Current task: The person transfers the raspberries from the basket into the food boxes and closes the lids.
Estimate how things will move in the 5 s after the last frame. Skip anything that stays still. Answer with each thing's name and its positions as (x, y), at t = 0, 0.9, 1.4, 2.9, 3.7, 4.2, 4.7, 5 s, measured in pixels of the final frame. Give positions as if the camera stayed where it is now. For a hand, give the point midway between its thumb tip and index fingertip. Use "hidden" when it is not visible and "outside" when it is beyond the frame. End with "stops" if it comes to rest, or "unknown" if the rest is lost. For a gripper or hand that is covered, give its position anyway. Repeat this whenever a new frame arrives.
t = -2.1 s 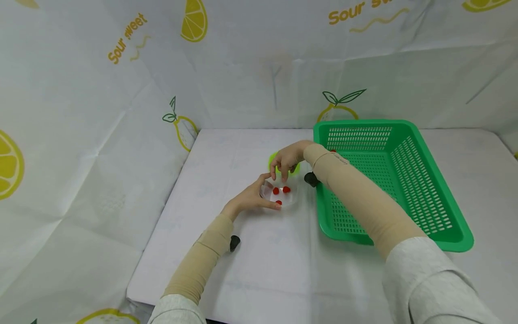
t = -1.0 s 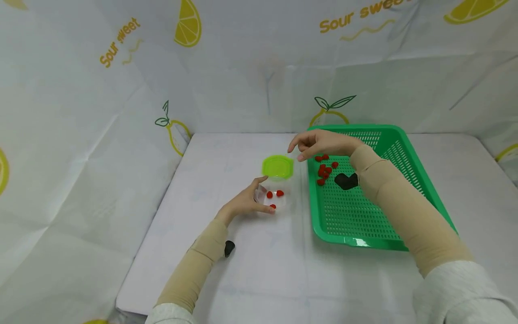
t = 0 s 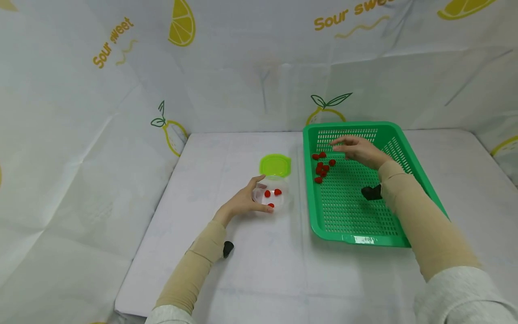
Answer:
red raspberry: (332, 163) (332, 163) (331, 162) (325, 139) (311, 127) (283, 138) (268, 146) (264, 153)
right hand: (339, 146) (341, 160) (340, 162) (334, 138) (319, 126) (291, 136) (275, 145) (271, 151)

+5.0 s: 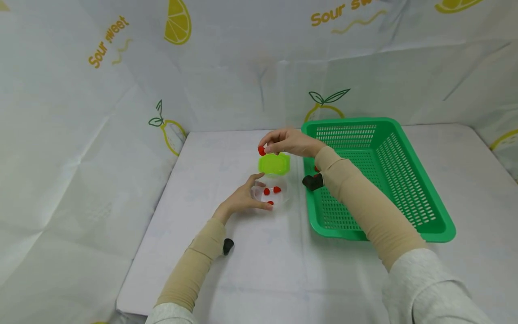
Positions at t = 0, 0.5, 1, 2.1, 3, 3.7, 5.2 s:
red raspberry: (261, 151) (258, 162) (258, 173) (262, 188) (265, 197) stops
right hand: (269, 149) (264, 161) (264, 172) (268, 187) (269, 188) (265, 186) (297, 143)

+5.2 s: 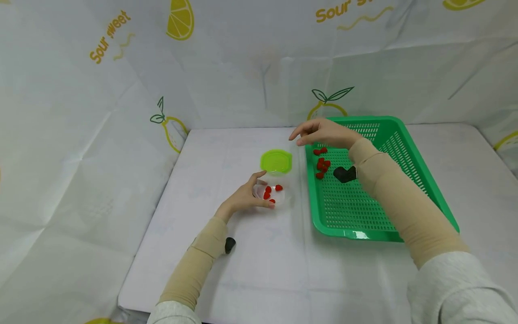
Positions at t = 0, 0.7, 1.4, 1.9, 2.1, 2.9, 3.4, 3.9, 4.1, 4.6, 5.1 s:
red raspberry: (327, 164) (327, 164) (327, 164) (327, 164) (327, 164) (327, 162) (328, 162) (331, 157) (331, 151) (325, 146) (315, 141)
right hand: (300, 141) (330, 142) (336, 150) (335, 158) (334, 160) (333, 163) (334, 166) (337, 159) (338, 152) (333, 147) (323, 143)

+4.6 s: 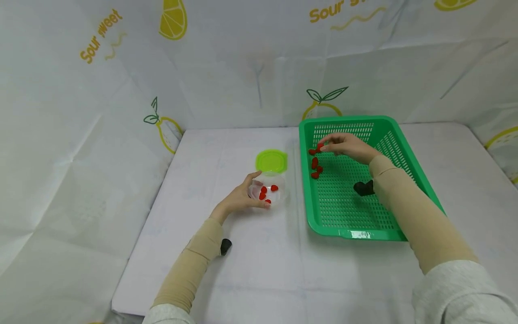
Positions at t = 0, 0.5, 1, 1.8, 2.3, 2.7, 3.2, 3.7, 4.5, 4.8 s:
red raspberry: (320, 146) (310, 141) (295, 145) (272, 159) (267, 173) (268, 179) (271, 183) (273, 186) (279, 196) (279, 196)
right hand: (328, 147) (318, 143) (302, 145) (279, 158) (273, 174) (273, 180) (277, 185) (279, 188) (279, 187) (276, 181)

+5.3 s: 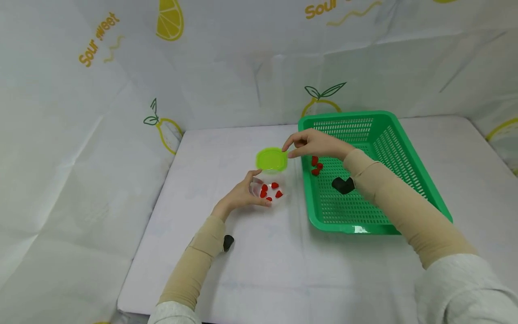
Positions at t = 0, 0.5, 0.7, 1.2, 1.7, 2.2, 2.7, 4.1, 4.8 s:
red raspberry: (320, 166) (320, 166) (320, 166) (320, 166) (320, 165) (320, 166) (323, 166) (291, 148) (269, 156)
right hand: (292, 154) (318, 149) (324, 150) (328, 161) (326, 166) (326, 167) (328, 166) (298, 148) (276, 156)

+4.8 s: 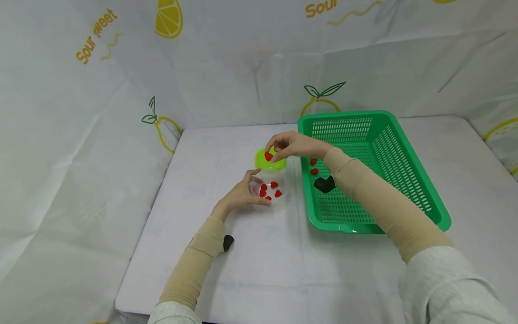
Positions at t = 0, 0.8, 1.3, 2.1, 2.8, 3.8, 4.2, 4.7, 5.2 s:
red raspberry: (269, 156) (265, 168) (268, 174) (271, 177) (268, 184) stops
right hand: (275, 156) (270, 168) (274, 174) (276, 178) (275, 177) (276, 159) (294, 144) (317, 149) (321, 167)

